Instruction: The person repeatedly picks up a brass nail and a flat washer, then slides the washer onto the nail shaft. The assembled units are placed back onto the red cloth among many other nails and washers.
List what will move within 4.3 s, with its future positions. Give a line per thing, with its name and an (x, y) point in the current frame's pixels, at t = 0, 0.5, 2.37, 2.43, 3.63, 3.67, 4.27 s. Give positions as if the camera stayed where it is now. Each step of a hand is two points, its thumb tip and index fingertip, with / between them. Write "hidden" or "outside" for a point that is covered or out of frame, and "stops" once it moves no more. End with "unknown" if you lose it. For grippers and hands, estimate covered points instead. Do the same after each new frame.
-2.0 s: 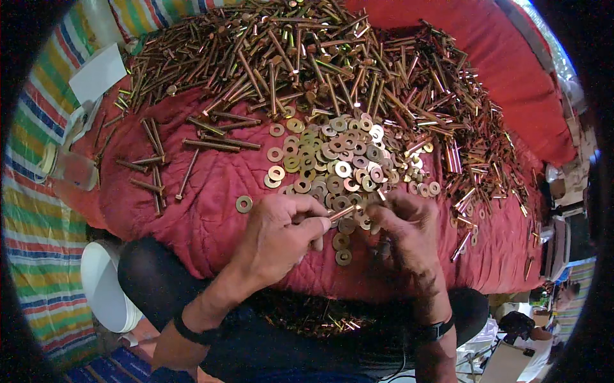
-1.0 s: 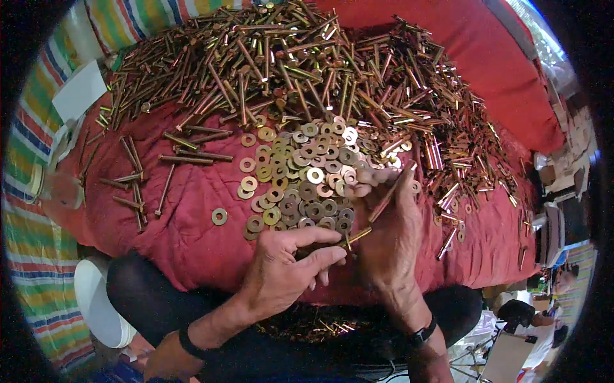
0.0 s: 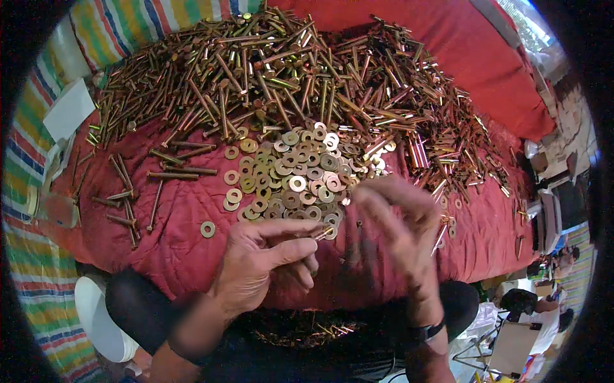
long brass bolt: (309, 239) (305, 243) (303, 253) stops
small brass cone nut: hidden (376, 166) (336, 244) (337, 242) (336, 238) (337, 239) (337, 244)
left hand: (304, 243)/(315, 231) (302, 246)/(313, 237) (309, 251)/(309, 261) (312, 252)/(311, 260) (308, 252)/(309, 253) (309, 252)/(310, 253) (311, 252)/(313, 258)
right hand: (363, 206)/(358, 195) (372, 187)/(374, 174) (338, 260)/(336, 236) (339, 260)/(337, 235) (341, 248)/(347, 228) (341, 250)/(345, 228) (338, 249)/(343, 224)

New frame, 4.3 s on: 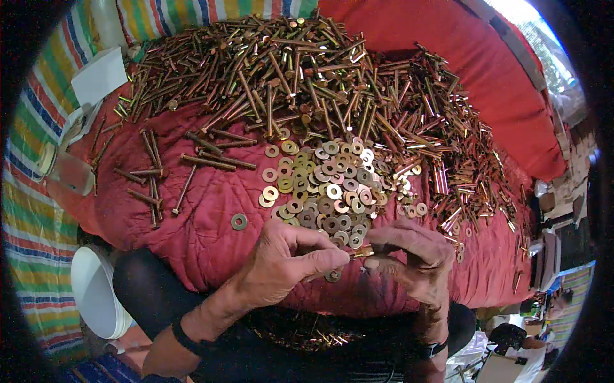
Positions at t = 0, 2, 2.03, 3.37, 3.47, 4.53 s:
long brass bolt: (208, 162) (208, 162) (208, 162) (357, 251) (358, 252) (376, 269)
flat brass washer: hidden hidden hidden (365, 249) (365, 249) (368, 271)
brass sleeve tube: hidden (403, 150) (402, 150) (377, 249) (377, 254) (403, 252)
left hand: (343, 257)/(342, 263) (216, 160)/(220, 149) (220, 161)/(224, 150) (334, 266)/(346, 250) (335, 268)/(353, 251) (359, 277)/(360, 269)
right hand: (367, 257)/(374, 235) (405, 172)/(400, 160) (398, 188)/(393, 178) (367, 258)/(370, 241) (365, 262)/(367, 243) (445, 226)/(420, 219)

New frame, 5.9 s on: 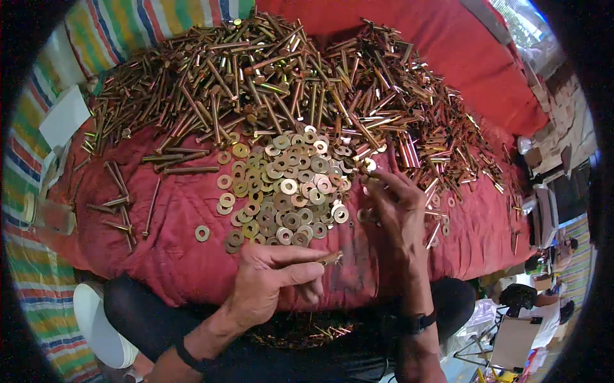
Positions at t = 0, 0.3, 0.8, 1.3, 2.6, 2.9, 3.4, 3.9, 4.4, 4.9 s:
long brass bolt: (315, 262) (314, 266) (303, 253) (313, 278) (315, 272) (316, 273) hidden hidden hidden hidden
long brass bolt: (152, 207) (152, 207) (152, 207) (152, 207) (152, 207) (152, 207) (152, 207) (156, 200) (161, 194) (201, 198)
brass sleeve tube: (317, 261) (318, 265) (312, 272) (306, 280) hidden hidden hidden hidden hidden hidden
brass sleeve tube: hidden hidden hidden hidden hidden hidden hidden (368, 135) (381, 182) (354, 206)
small brass cone nut: hidden hidden (358, 205) (338, 271) (342, 266) (340, 267) hidden hidden hidden hidden
left hand: (318, 269)/(327, 258) (312, 267)/(318, 266) (307, 250)/(307, 249) (314, 268)/(311, 283) (319, 272)/(320, 270) (321, 272)/(321, 272) (280, 245)/(273, 238) (164, 195)/(156, 181) (162, 201)/(153, 194) (208, 187)/(221, 185)
right hand: (373, 189)/(373, 173) (366, 192)/(366, 172) (363, 215)/(360, 200) (339, 280)/(337, 261) (336, 283)/(339, 256) (335, 274)/(339, 257) (391, 176)/(395, 167) (378, 146)/(373, 125) (376, 195)/(376, 196) (351, 223)/(352, 209)

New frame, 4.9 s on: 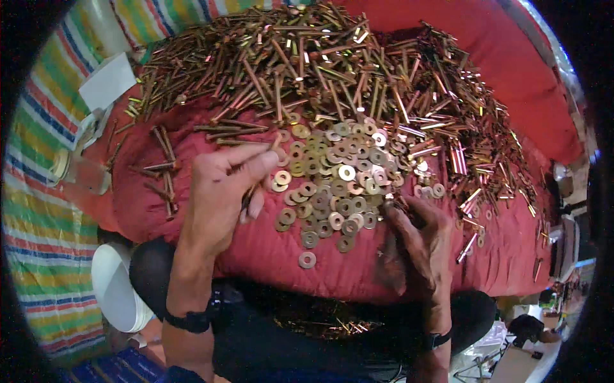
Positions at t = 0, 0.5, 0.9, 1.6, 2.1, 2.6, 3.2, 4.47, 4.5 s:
long brass bolt: (263, 170) (345, 226) (362, 234) (367, 241) (382, 251) (358, 240) (364, 219) (360, 250) (360, 249)
flat brass washer: hidden (399, 212) (383, 229) (373, 242) (380, 253) (320, 265) hidden hidden hidden
brass sleeve tube: (402, 203) (408, 205) (390, 231) (387, 247) (421, 226) (352, 239) (363, 215) (360, 246) (360, 246)
left hand: (268, 161)/(279, 161) (348, 232)/(353, 229) (355, 246)/(364, 230) (358, 254)/(368, 237) (375, 261)/(375, 251) (347, 223)/(356, 216) (366, 228)/(372, 215) (364, 255)/(366, 239) (365, 253)/(367, 238)
right hand: (397, 218)/(399, 205) (401, 215)/(405, 194) (381, 239)/(388, 220) (380, 251)/(386, 234) (443, 214)/(425, 195) (368, 236)/(379, 200) (429, 198)/(421, 192) (395, 208)/(390, 186) (395, 207)/(389, 185)

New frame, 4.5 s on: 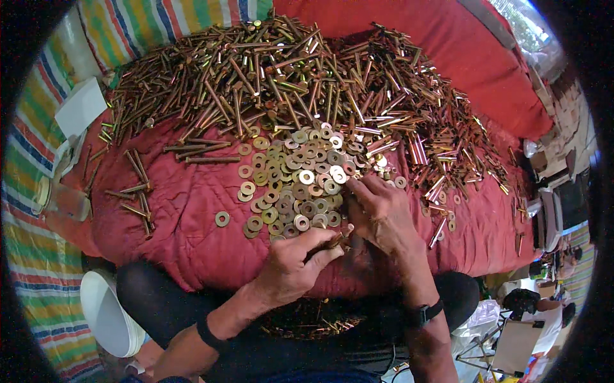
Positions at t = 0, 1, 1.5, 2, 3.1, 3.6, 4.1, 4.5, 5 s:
long brass bolt: (326, 246) (316, 224) (316, 249) (321, 252) (322, 251) (322, 252) (330, 294) hidden hidden
brass sleeve tube: (328, 244) (312, 224) hidden hidden hidden hidden (328, 293) hidden hidden
small brass cone nut: (351, 179) (368, 204) (345, 242) (349, 246) (348, 244) (346, 248) (355, 306) hidden hidden
left hand: (334, 250)/(334, 236) (318, 229)/(321, 220) (317, 243)/(317, 251) (327, 255)/(324, 250) (324, 249)/(326, 249) (326, 248)/(328, 252) (318, 256)/(312, 253) (179, 188)/(174, 173) (208, 172)/(215, 155)
right hand: (359, 204)/(350, 184) (369, 210)/(362, 198) (348, 256)/(344, 236) (350, 252)/(346, 234) (346, 259)/(352, 238) (341, 259)/(345, 235) (406, 187)/(401, 194) (394, 154)/(390, 134) (393, 150)/(392, 135)

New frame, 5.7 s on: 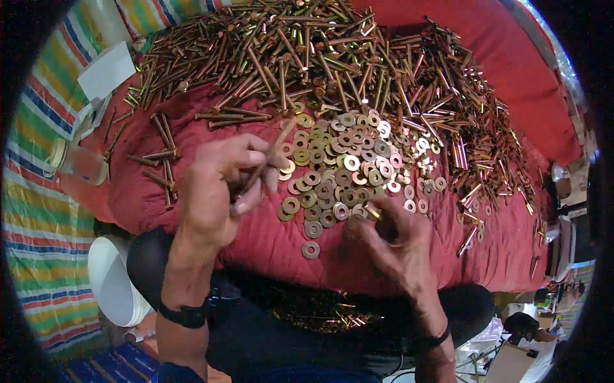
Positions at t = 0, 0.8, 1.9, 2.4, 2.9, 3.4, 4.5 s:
long brass bolt: (266, 163) (348, 220) (347, 233) (368, 255) (353, 230) (349, 244) (359, 234)
flat brass washer: (355, 225) (380, 216) hidden hidden hidden hidden hidden
brass sleeve tube: (373, 212) (392, 211) (347, 232) (360, 252) (349, 249) (337, 246) hidden
small brass cone nut: hidden hidden hidden (406, 174) (409, 190) (385, 238) (387, 230)
left hand: (253, 149)/(278, 162) (346, 229)/(348, 218) (342, 200)/(371, 227) (372, 261)/(374, 253) (356, 225)/(356, 234) (356, 232)/(354, 250) (361, 233)/(361, 236)
right hand: (366, 226)/(371, 207) (387, 219)/(386, 212) (343, 291)/(335, 258) (404, 188)/(410, 175) (411, 206)/(410, 190) (388, 253)/(385, 230) (383, 243)/(391, 221)

